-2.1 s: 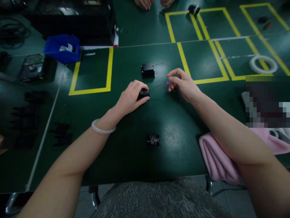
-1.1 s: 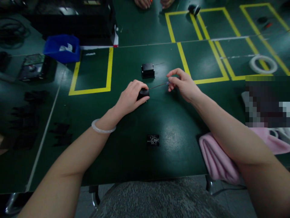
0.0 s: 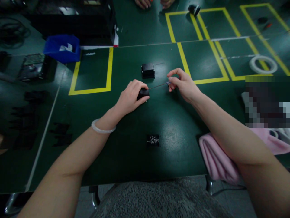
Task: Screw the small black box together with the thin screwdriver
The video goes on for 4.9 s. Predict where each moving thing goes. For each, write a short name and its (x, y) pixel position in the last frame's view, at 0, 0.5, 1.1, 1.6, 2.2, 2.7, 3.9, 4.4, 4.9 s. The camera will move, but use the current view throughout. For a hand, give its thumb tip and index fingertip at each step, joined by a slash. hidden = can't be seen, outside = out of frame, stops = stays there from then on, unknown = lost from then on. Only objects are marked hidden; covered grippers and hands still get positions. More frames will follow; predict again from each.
right hand: (167, 78)/(169, 76) (168, 78)/(169, 76) (168, 78)/(169, 76) (169, 77)/(172, 78) (170, 74)/(172, 78) (169, 78)/(173, 80) (171, 77)/(171, 81) stops

